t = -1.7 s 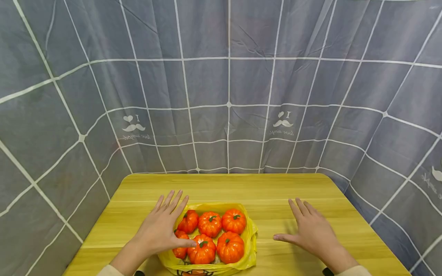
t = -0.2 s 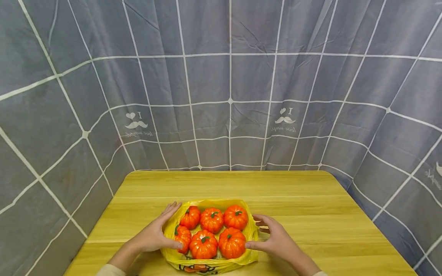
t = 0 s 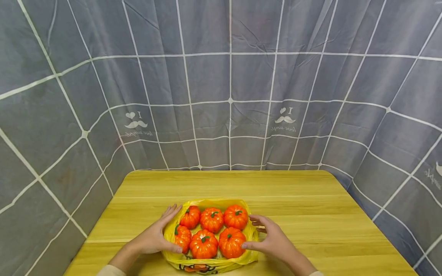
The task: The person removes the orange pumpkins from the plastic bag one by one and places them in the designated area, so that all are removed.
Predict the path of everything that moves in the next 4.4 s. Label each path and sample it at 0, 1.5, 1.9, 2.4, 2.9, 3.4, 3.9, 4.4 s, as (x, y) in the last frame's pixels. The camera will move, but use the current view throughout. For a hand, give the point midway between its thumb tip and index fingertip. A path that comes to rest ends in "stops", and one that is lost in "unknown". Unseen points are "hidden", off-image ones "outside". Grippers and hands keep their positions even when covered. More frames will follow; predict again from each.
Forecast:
small orange pumpkin: (232, 243) (232, 242) (233, 238) (243, 227) (261, 220) (280, 214) (296, 212) (314, 212)
right hand: (243, 231) (230, 241) (233, 237) (242, 227) (260, 219) (281, 213) (297, 212) (317, 212)

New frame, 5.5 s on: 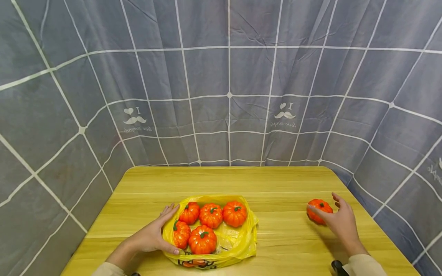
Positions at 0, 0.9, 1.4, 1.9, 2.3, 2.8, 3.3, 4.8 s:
small orange pumpkin: (235, 214) (235, 214) (235, 214) (235, 214) (235, 214) (235, 213) (236, 213) (286, 208)
right hand: (321, 200) (270, 197) (250, 205) (237, 211) (234, 213) (233, 215) (234, 214) (286, 208)

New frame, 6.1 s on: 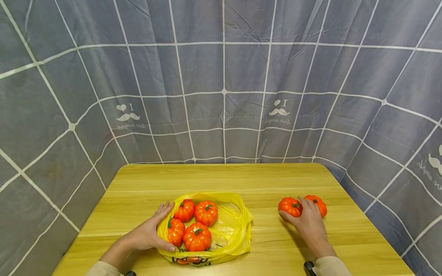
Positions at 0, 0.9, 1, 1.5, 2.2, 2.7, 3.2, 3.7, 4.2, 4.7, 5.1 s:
small orange pumpkin: (198, 238) (198, 238) (198, 238) (198, 238) (198, 238) (198, 238) (197, 237) (197, 237) (198, 229) (223, 213) (244, 206)
right hand: (288, 205) (268, 201) (263, 203) (236, 213) (207, 227) (196, 236) (194, 239) (193, 238) (196, 228) (220, 214) (243, 207)

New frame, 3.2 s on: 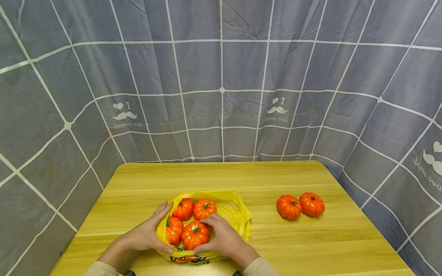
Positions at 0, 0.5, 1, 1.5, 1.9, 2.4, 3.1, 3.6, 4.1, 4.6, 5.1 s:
small orange pumpkin: (196, 235) (196, 235) (197, 228) (221, 212) (243, 204) (263, 204) stops
right hand: (193, 237) (191, 236) (195, 227) (219, 212) (242, 205) (261, 204) (264, 207) (262, 200) (248, 200) (233, 202) (233, 204)

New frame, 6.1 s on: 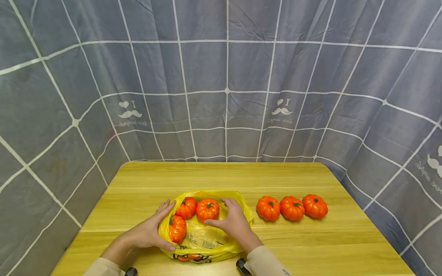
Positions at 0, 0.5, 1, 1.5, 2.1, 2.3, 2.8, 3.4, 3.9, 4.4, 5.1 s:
small orange pumpkin: (208, 210) (208, 210) (208, 210) (211, 208) (232, 208) (239, 209) (266, 216) (294, 227) (312, 231) (320, 234) (320, 231)
right hand: (210, 210) (205, 210) (205, 210) (208, 208) (230, 208) (237, 208) (264, 216) (293, 227) (313, 231) (321, 233) (323, 228)

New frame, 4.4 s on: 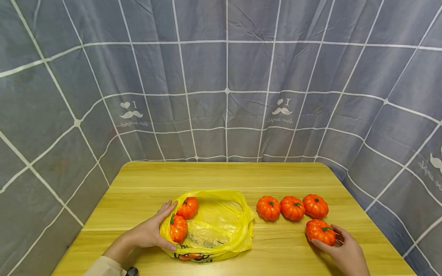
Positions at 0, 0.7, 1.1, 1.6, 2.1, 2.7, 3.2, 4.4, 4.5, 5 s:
right hand: (322, 232) (324, 228) (324, 219) (312, 204) (283, 195) (253, 200) (226, 207) (180, 227) (178, 228) (173, 230)

